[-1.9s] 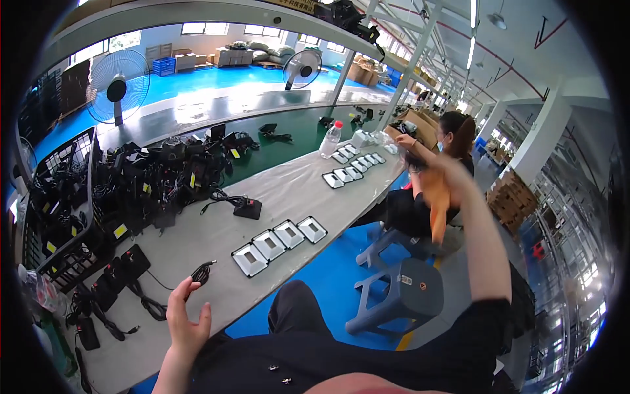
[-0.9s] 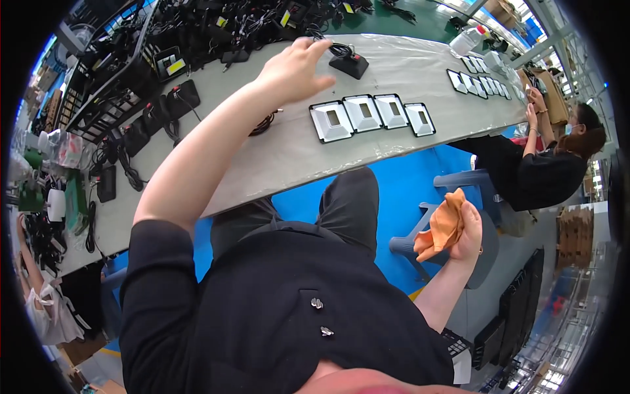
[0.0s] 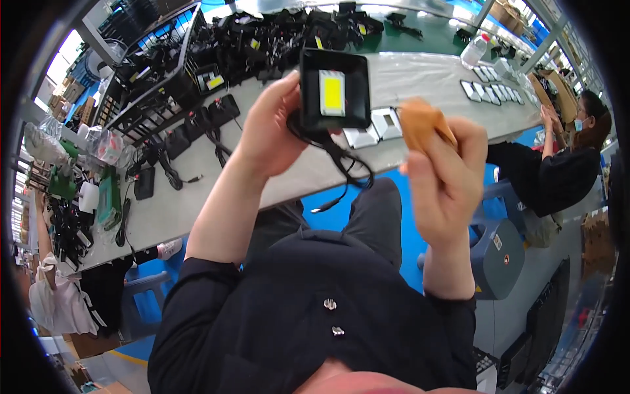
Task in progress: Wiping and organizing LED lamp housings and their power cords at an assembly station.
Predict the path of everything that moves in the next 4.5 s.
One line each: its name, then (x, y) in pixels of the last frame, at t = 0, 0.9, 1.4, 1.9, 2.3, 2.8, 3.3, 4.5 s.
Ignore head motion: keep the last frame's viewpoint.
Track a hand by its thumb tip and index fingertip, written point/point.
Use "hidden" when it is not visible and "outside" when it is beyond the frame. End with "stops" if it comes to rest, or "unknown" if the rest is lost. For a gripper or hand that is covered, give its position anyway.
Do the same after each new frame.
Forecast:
orange wiping cloth: (423, 123) (352, 173) (380, 159) (365, 215) (373, 212) (366, 205) (364, 203) (340, 201)
black corded LED lamp housing: (335, 91) (330, 147) (334, 144) (387, 135) (363, 135) (366, 129) (365, 126) (361, 134)
left hand: (283, 72)/(328, 76) (255, 122)/(330, 117) (278, 123)/(339, 126) (364, 184)/(369, 115) (353, 161)/(352, 112) (348, 144)/(354, 110) (356, 139)/(354, 108) (359, 145)/(355, 111)
right hand: (404, 152)/(408, 127) (346, 203)/(341, 180) (362, 200)/(369, 169) (388, 173)/(372, 167) (363, 176)/(350, 184) (352, 182)/(336, 183) (350, 179)/(333, 179) (340, 193)/(325, 204)

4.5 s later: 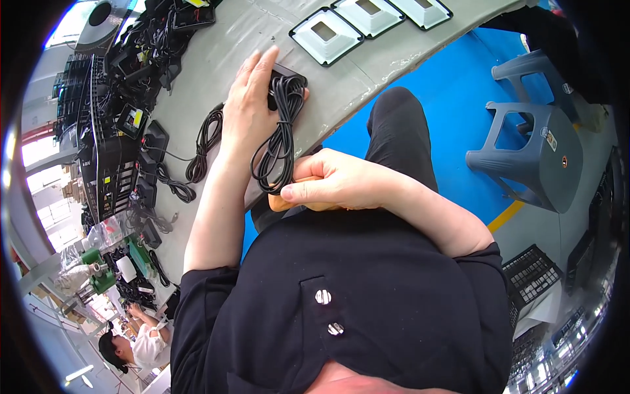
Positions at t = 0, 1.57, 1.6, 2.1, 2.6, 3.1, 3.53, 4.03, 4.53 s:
orange wiping cloth: (295, 200) (192, 224) (194, 224) (260, 229) (270, 233) (349, 176) (329, 151) (394, 209) (464, 255)
black corded LED lamp housing: (285, 89) (166, 237) (165, 235) (160, 233) stops
black corded LED lamp housing: hidden hidden hidden hidden hidden (119, 146) (120, 145) (51, 160) (54, 83)
left hand: (305, 93)/(273, 53) (178, 244)/(154, 230) (176, 243)/(153, 228) (194, 262)/(172, 255) (166, 266)/(141, 245) (122, 151)/(109, 148) (119, 147)/(112, 144) (38, 158)/(40, 156) unknown
right hand: (283, 199)/(283, 207) (190, 233)/(201, 225) (193, 233)/(203, 225) (254, 229)/(255, 217) (268, 235)/(266, 222) (338, 149)/(358, 157) (320, 116)/(339, 126) (411, 191)/(404, 176) (497, 259)/(463, 227)

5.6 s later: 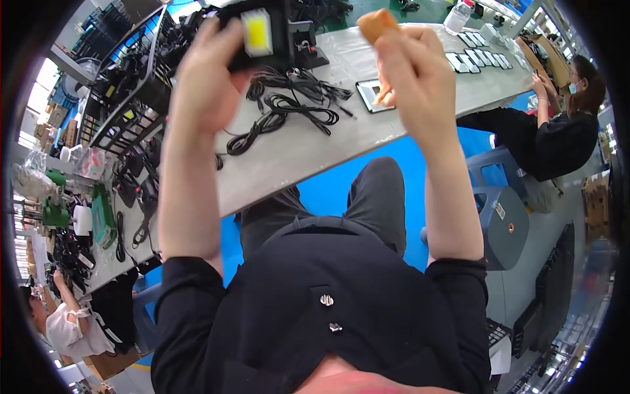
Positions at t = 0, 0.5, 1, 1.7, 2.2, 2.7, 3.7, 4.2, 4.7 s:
orange wiping cloth: (378, 32) (370, 96) (315, 58) hidden hidden hidden (380, 61) (397, 146) (449, 174)
black corded LED lamp housing: (256, 34) (267, 22) (278, 11) (260, 56) (303, 9) (310, 17) (349, 62) (386, 117) (412, 153)
black corded LED lamp housing: hidden (240, 118) (282, 103) stops
left hand: (240, 16)/(248, 8) outside outside (258, 55)/(255, 42) outside (312, 22)/(313, 21) outside (363, 69)/(401, 83) (383, 88)/(427, 100)
right hand: (386, 47)/(373, 45) (356, 82)/(357, 85) (314, 79)/(320, 55) (325, 68)/(334, 60) (321, 78)/(334, 69) (317, 73)/(321, 61) (367, 85)/(375, 52) (395, 178)/(394, 149) (434, 203)/(444, 170)

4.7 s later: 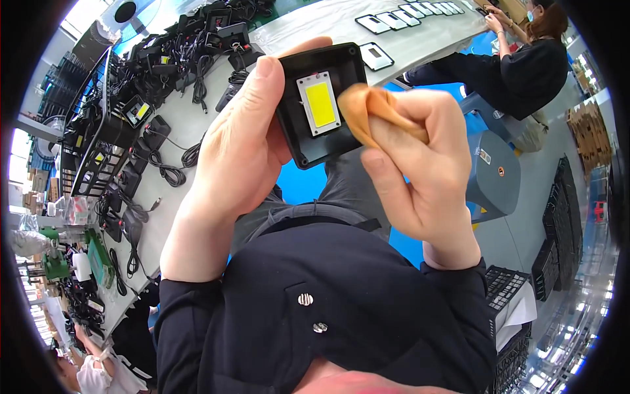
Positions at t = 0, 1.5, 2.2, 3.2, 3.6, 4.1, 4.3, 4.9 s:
orange wiping cloth: (369, 111) hidden (418, 80) (343, 96) (216, 122) (242, 103) (229, 125) (351, 107)
black corded LED lamp housing: (212, 104) (212, 104) (212, 104) (215, 85) (223, 102) (218, 111) (228, 111) (284, 43)
left hand: (255, 51)/(326, 48) (217, 136)/(226, 124) (242, 144)/(213, 111) (198, 93)/(212, 76) (190, 114)/(202, 100) (182, 117)/(195, 104) (195, 115)/(213, 104) (214, 129)/(186, 87)

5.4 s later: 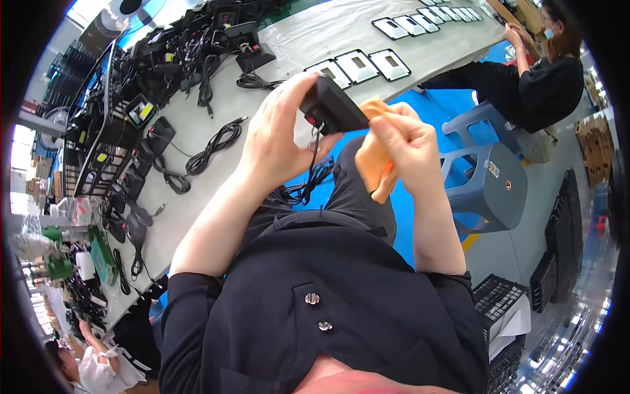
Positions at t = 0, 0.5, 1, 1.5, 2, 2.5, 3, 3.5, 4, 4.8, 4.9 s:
orange wiping cloth: (376, 153) (401, 148) (375, 132) (401, 161) (277, 170) (181, 162) (302, 134) (366, 132) (339, 102) (289, 77) (286, 77)
black corded LED lamp housing: (332, 106) (330, 80) (334, 83) (343, 114) (220, 196) (157, 220) hidden hidden hidden (155, 221) (155, 221)
black corded LED lamp housing: (255, 59) (255, 59) (255, 59) (255, 59) (255, 59) (255, 59) (255, 59) (267, 58) (295, 71) (273, 65) (271, 64)
black corded LED lamp housing: (241, 36) (241, 36) (241, 36) (241, 36) (241, 36) (241, 36) (241, 36) (281, 88) (281, 108) stops
left hand: (337, 130)/(318, 75) (332, 79)/(326, 54) (339, 98)/(333, 62) (347, 128)/(333, 93) (238, 210)/(213, 181) (167, 235)/(145, 211) (235, 82)/(227, 50) (261, 93)/(258, 78) (271, 99)/(273, 70) (264, 90)/(263, 75) (263, 90)/(262, 75)
right hand: (371, 125)/(364, 126) (403, 121)/(392, 126) (355, 139)/(364, 130) (389, 144)/(388, 138) (273, 187)/(262, 166) (185, 177)/(193, 165) (296, 141)/(296, 132) (358, 138)/(356, 128) (331, 113)/(332, 103) (285, 93)/(285, 79) (284, 93)/(284, 78)

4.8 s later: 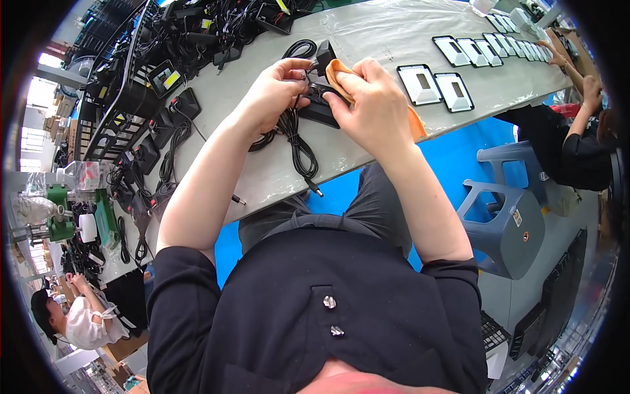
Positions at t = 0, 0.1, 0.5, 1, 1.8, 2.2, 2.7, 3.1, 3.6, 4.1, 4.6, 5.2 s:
orange wiping cloth: (342, 79) (339, 78) (355, 53) (319, 64) (332, 66) (363, 16) (402, 59) (386, 163) (345, 242) (352, 201) (338, 251) (406, 184)
black corded LED lamp housing: (326, 59) (323, 57) (328, 54) (313, 52) (327, 54) (355, 2) (368, 2) (335, 190) (312, 209) (303, 198) (303, 209) (325, 192)
left hand: (308, 84)/(310, 65) (308, 84)/(310, 64) (310, 84)/(311, 64) (309, 79)/(305, 67) (302, 79)/(303, 67) (303, 83)/(286, 75) (333, 103)/outside (337, 252)/(300, 84) (315, 268)/(267, 103) (302, 256)/(275, 102) (306, 282)/(274, 102) (302, 244)/(316, 119)
right hand: (334, 96)/(337, 79) (332, 96)/(336, 79) (338, 66)/(352, 46) (319, 67)/(324, 65) (332, 70)/(337, 72) (350, 16)/(361, 13) (390, 60)/(409, 66) (368, 215)/(368, 185) (336, 279)/(341, 237) (347, 246)/(349, 223) (341, 293)/(346, 255) (374, 208)/(386, 185)

